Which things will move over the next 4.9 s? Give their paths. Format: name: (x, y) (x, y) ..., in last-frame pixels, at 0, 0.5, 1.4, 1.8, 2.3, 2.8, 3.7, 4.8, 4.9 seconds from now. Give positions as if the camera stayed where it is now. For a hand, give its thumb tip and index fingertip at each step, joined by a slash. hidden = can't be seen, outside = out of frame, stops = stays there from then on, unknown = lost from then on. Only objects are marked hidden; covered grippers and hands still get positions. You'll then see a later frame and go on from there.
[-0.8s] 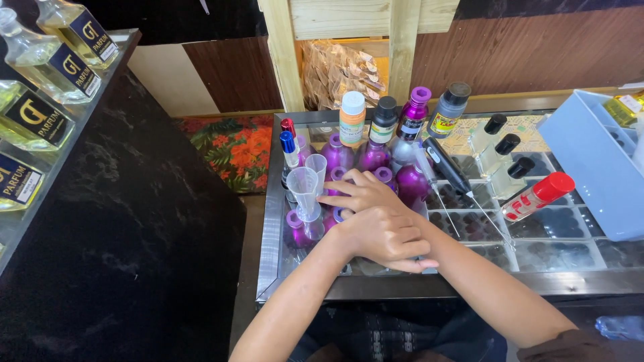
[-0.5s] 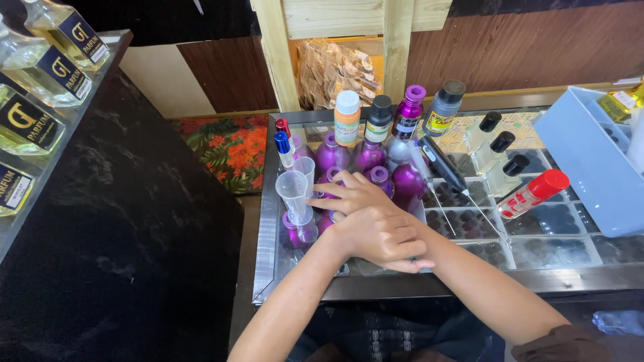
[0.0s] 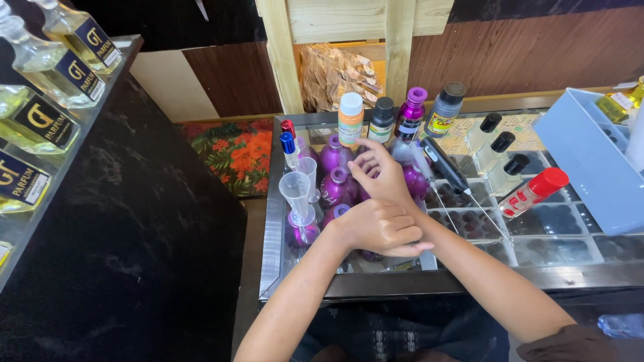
orange bottle with label: (350, 127) (348, 126) (382, 155) (380, 168) stops
white screw cap: (351, 103) (349, 102) (385, 133) (383, 147) (384, 148) (384, 148) hidden hidden hidden
left hand: (427, 245)/(402, 236) (426, 244)/(399, 237) (376, 182)/(366, 166) (384, 182)/(367, 162) stops
right hand: (348, 167)/(355, 142) (336, 137)/(356, 115) (375, 170)/(383, 149) (378, 173)/(390, 142) (379, 160)/(388, 130) (381, 160)/(389, 130) (393, 167)/(400, 157) (389, 149)/(387, 144) (387, 151)/(386, 146)

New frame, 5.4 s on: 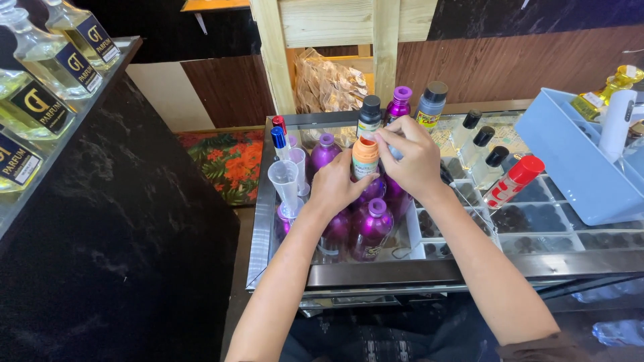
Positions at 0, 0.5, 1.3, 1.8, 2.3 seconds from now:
small translucent inner plug: (371, 136) (389, 158) (391, 158) hidden hidden
left hand: (374, 177)/(357, 159) (374, 178)/(356, 158) (374, 178)/(356, 158) (375, 177)/(356, 157) (383, 174)/(356, 144)
right hand: (379, 135)/(376, 133) (394, 154)/(392, 157) (399, 161)/(393, 158) (397, 160)/(387, 147) (402, 161)/(402, 146)

